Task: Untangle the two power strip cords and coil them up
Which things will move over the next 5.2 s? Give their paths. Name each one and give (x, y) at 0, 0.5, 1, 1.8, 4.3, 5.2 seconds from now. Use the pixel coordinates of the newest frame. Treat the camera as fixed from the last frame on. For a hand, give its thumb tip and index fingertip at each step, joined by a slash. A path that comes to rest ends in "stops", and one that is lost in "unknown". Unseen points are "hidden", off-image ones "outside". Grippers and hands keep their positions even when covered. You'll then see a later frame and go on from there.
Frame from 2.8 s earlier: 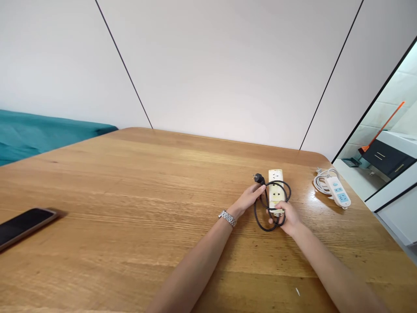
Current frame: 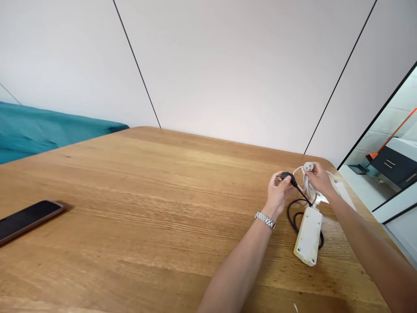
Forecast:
cream power strip with black cord: (309, 235) (299, 228) (289, 220) (270, 226) (370, 255) (353, 254)
left hand: (290, 177)/(283, 175) (292, 179)/(267, 155) (276, 164)/(253, 147) (181, 137)/(189, 144) (72, 129)/(71, 131) (234, 187)/(231, 174)
right hand: (305, 170)/(306, 165) (281, 176)/(280, 169) (276, 170)/(271, 161) (294, 167)/(294, 177) (286, 211)/(294, 219) (265, 209)/(273, 222)

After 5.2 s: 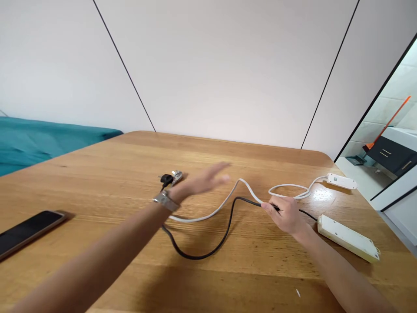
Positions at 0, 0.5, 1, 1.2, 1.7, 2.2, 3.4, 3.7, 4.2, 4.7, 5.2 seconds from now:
cream power strip with black cord: (347, 237) (346, 233) (349, 230) (347, 228) (346, 236) (349, 224) (308, 217) (305, 208) (295, 205) (285, 218) (296, 208)
white power strip with white cord: (341, 182) (346, 185) (350, 188) (350, 189) (358, 192) (360, 191) (354, 189) (336, 183) (341, 184) stops
left hand: (233, 184)/(229, 171) (263, 182)/(236, 184) (292, 173)/(264, 164) (293, 174)/(268, 166) (308, 168)/(286, 164) (325, 130)/(298, 127) (264, 173)/(266, 184) (271, 224)/(281, 230) (259, 181)/(270, 180) (273, 186)/(269, 178) (265, 177)/(273, 182)
right hand: (264, 203)/(273, 214) (283, 194)/(287, 199) (287, 186)/(292, 194) (286, 190)/(289, 186) (224, 217)/(232, 195) (226, 204)/(232, 218) unknown

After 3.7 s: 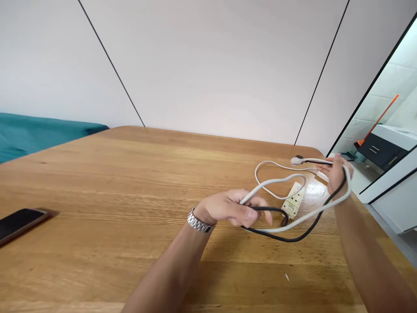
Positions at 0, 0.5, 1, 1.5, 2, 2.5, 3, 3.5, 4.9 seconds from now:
cream power strip with black cord: (294, 200) (275, 191) (273, 209) (283, 194) (276, 191) (274, 190) (268, 203) (272, 202) (280, 210)
white power strip with white cord: (323, 176) (319, 174) (327, 176) (328, 173) (323, 171) (318, 177) (293, 190) (290, 191) (293, 191)
left hand: (259, 213)/(269, 220) (250, 175)/(261, 175) (264, 180)/(261, 173) (256, 171)/(265, 177) (262, 174)/(263, 177) (266, 183)/(264, 185) (265, 183)/(256, 191) (263, 184)/(259, 193) (281, 252)/(282, 201)
right hand: (335, 152)/(326, 161) (293, 163)/(293, 175) unknown

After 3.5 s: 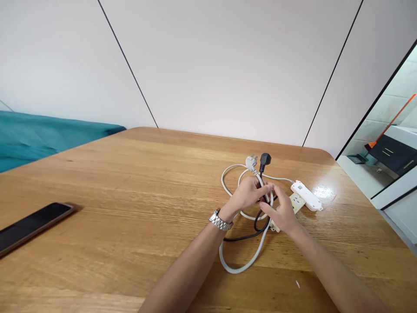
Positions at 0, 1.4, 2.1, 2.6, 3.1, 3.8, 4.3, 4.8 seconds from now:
cream power strip with black cord: (291, 208) (293, 214) (284, 219) (244, 219) (153, 171) (120, 168) stops
white power strip with white cord: (307, 196) (303, 193) (300, 198) (282, 211) (194, 163) (161, 164) stops
left hand: (273, 186)/(268, 195) (290, 256)/(291, 204) (295, 236)/(298, 201) (282, 230)/(284, 207) (199, 172)/(203, 164) (244, 203)/(234, 216) (244, 206)/(231, 215) (244, 209)/(231, 216)
right hand: (260, 203)/(264, 185) (307, 197)/(303, 195) (303, 201)/(300, 196) (313, 196)/(303, 207) (308, 197)/(303, 210) (301, 200)/(310, 213) (295, 204)/(305, 216) (293, 205)/(303, 217)

